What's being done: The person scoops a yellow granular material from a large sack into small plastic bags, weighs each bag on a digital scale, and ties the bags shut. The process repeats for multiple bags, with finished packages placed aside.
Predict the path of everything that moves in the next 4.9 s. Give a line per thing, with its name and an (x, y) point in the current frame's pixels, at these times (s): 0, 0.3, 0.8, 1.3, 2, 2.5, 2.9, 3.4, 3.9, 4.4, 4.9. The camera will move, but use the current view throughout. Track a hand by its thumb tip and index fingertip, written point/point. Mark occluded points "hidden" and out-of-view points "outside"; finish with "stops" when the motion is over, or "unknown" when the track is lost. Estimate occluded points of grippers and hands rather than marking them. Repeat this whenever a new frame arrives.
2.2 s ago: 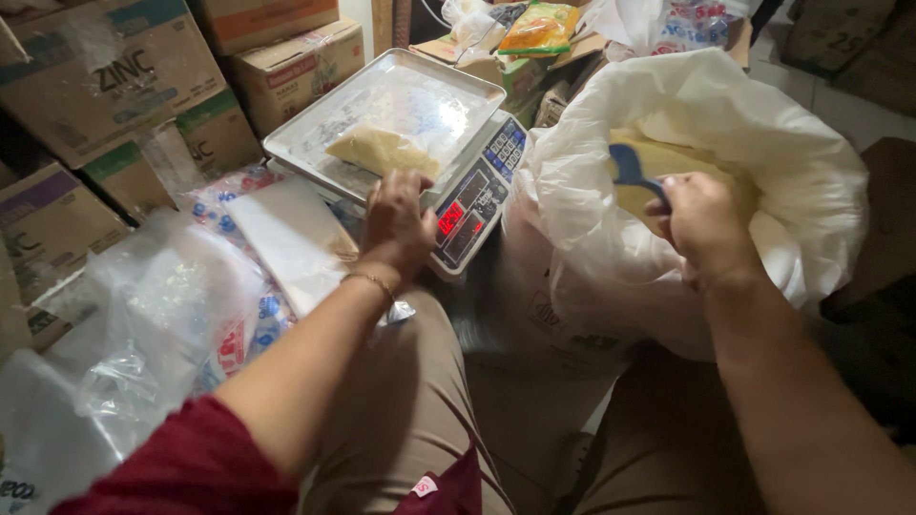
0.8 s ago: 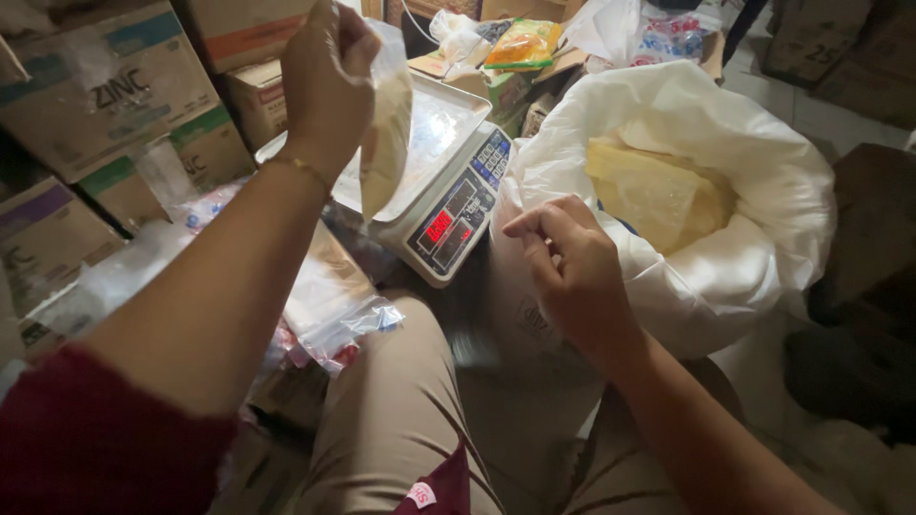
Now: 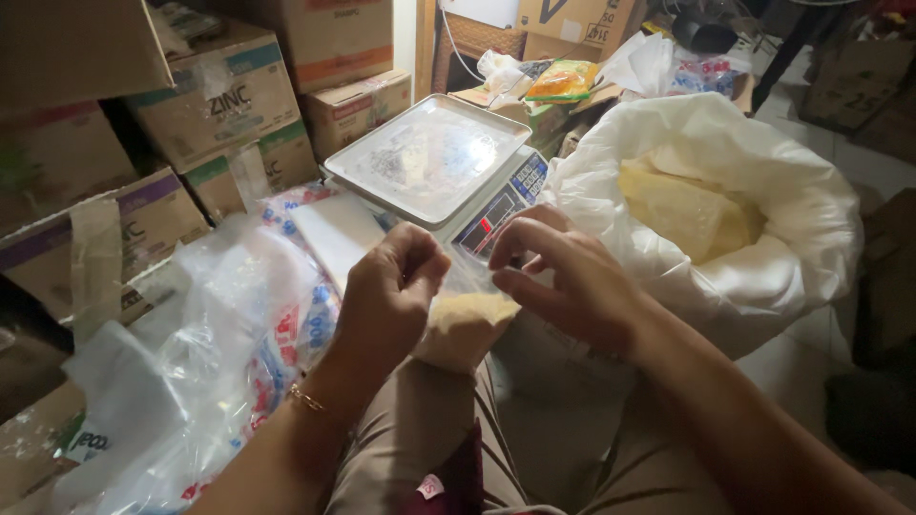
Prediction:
small plastic bag of yellow granules: (464, 322) (452, 324) (439, 324) (452, 325) (447, 328) (447, 319) (447, 317) (451, 313) (447, 313) (435, 312) (444, 310)
left hand: (445, 258)/(439, 261) (438, 263)/(432, 262) (440, 265)/(453, 254) (462, 255)/(453, 255) (434, 266)/(431, 260) (444, 276)/(441, 269) (443, 268)/(446, 262) (447, 263)/(445, 257) (447, 254)/(441, 250) (457, 243)/(432, 246) (442, 275)/(438, 270)
right hand: (498, 277)/(498, 259) (468, 274)/(472, 259) (461, 272)/(460, 260) (451, 277)/(455, 262) (485, 302)/(468, 298) (481, 235)/(474, 242) (494, 297)/(447, 268) (487, 255)/(473, 275) (469, 272)/(458, 264) (484, 280)/(479, 286) (489, 278)/(461, 269)

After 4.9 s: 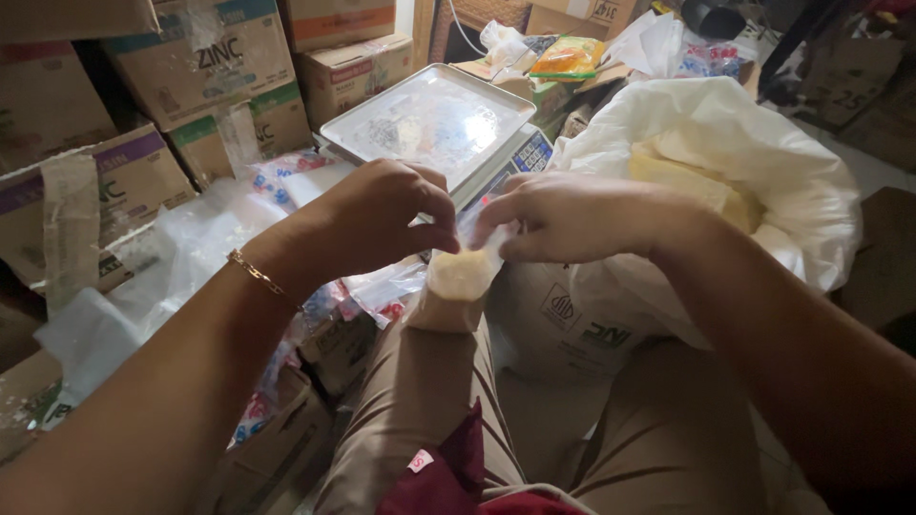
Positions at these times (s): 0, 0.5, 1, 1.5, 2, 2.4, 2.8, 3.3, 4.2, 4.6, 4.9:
small plastic bag of yellow granules: (454, 283) (453, 282) (448, 281) (439, 278) (443, 280) (457, 288) (454, 303) (448, 306) hidden hidden hidden
left hand: (452, 248)/(448, 242) (445, 250)/(445, 250) (442, 256)/(423, 239) (429, 252)/(419, 205) (434, 241)/(420, 233) (470, 277)/(460, 221) (487, 273)/(490, 274) (462, 253)/(477, 263) (506, 251)/(511, 261) (514, 288)/(523, 281) (531, 272)/(537, 283)
right hand: (502, 252)/(471, 243) (509, 229)/(456, 250) (482, 240)/(481, 246) (468, 243)/(465, 248) (491, 228)/(503, 221) (453, 248)/(454, 244) (456, 234)/(460, 234) (500, 221)/(480, 220) (492, 241)/(476, 248) (458, 289)/(459, 282) (467, 289)/(460, 282)

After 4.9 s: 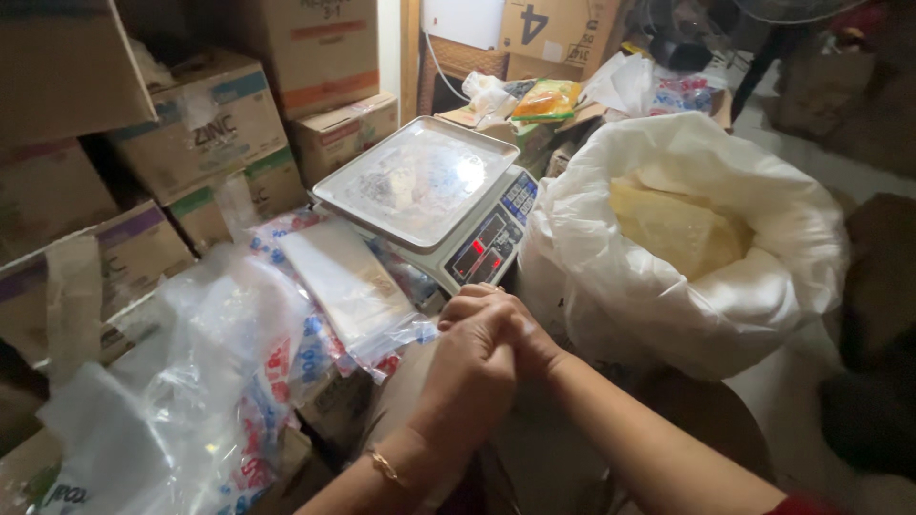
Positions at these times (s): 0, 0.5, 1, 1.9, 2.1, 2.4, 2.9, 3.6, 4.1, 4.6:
small plastic bag of yellow granules: hidden (449, 358) (449, 362) (447, 313) (473, 271) (565, 273) (448, 350) (444, 357) (435, 368) (442, 367)
left hand: (515, 325)/(523, 334) (465, 268)/(467, 268) (484, 308)/(477, 329) (464, 286)/(451, 282) (464, 243)/(463, 240) (484, 223)/(494, 226) (434, 274)/(434, 275) (438, 302)/(441, 301) (439, 305)/(449, 302) (449, 310)/(444, 291)
right hand: (459, 341)/(451, 334) (455, 286)/(438, 297) (484, 252)/(483, 282) (494, 284)/(499, 314) (493, 287)/(484, 286) (461, 275)/(469, 308) (443, 281)/(446, 275) (457, 294)/(459, 298) (450, 312)/(457, 298) (455, 313)/(463, 296)

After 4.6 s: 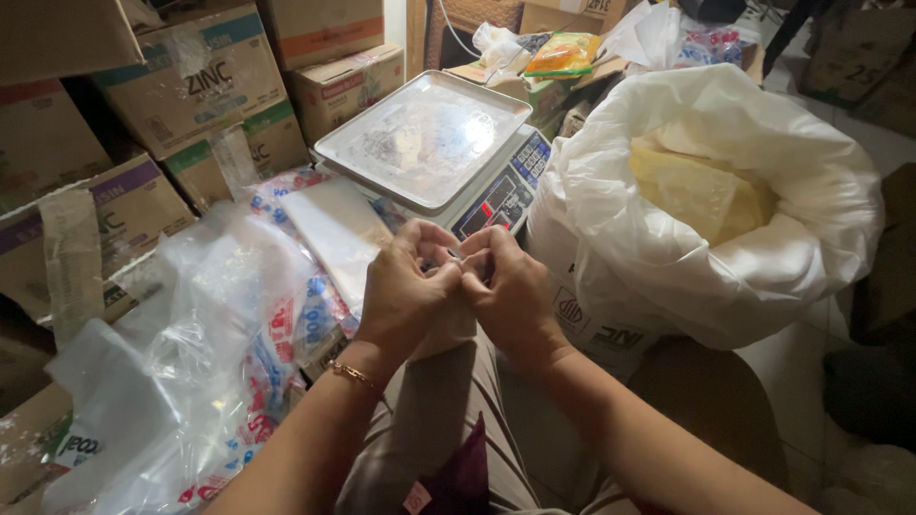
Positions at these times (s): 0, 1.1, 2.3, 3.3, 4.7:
left hand: (455, 265)/(451, 246) (446, 258)/(433, 236) (463, 285)/(458, 268) (455, 276)/(454, 269) (482, 345)/(428, 278)
right hand: (462, 269)/(470, 251) (453, 271)/(469, 263) (462, 251)/(462, 266) (464, 255)/(456, 270) (477, 264)/(461, 273)

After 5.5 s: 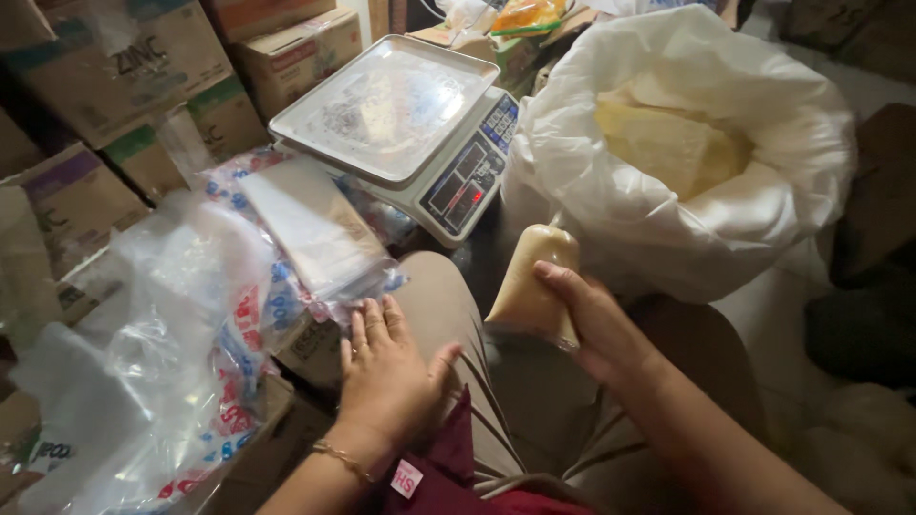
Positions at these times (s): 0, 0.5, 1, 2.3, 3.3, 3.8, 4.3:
small plastic bag of yellow granules: (535, 283) (559, 293) (583, 315) (637, 327) (758, 353) (787, 362) (835, 410)
left hand: (452, 334)/(381, 281) (491, 326)/(497, 299) (467, 279)/(453, 297) (574, 337)/(563, 299) (719, 400)/(731, 374) (739, 370)/(750, 348) (774, 456)/(778, 422)
right hand: (546, 266)/(525, 271) (561, 324)/(552, 280) (609, 297)/(570, 304) (672, 327)/(621, 309) (802, 351)/(745, 337) (829, 365)/(783, 357) (861, 418)/(834, 407)

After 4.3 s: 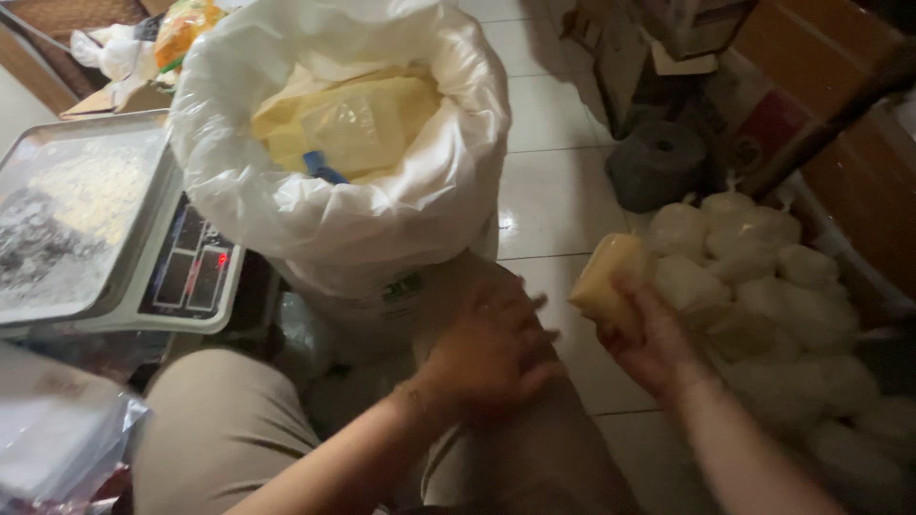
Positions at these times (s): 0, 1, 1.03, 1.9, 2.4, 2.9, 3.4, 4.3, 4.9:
empty clear plastic bag: hidden hidden hidden hidden hidden outside outside (39, 401) (144, 334)
left hand: (555, 365)/(553, 328) (532, 380)/(545, 359) (511, 359)/(520, 329) outside outside (35, 513)/outside outside (32, 480)/(31, 469) (105, 278)/(126, 274)
right hand: (623, 278)/(614, 273) (657, 260)/(640, 274) (641, 260)/(628, 270) (327, 323)/(327, 313) (99, 453)/(68, 453) (83, 453)/(61, 449) (59, 503)/(42, 487) (45, 327)/(53, 332) (117, 258)/(121, 267)

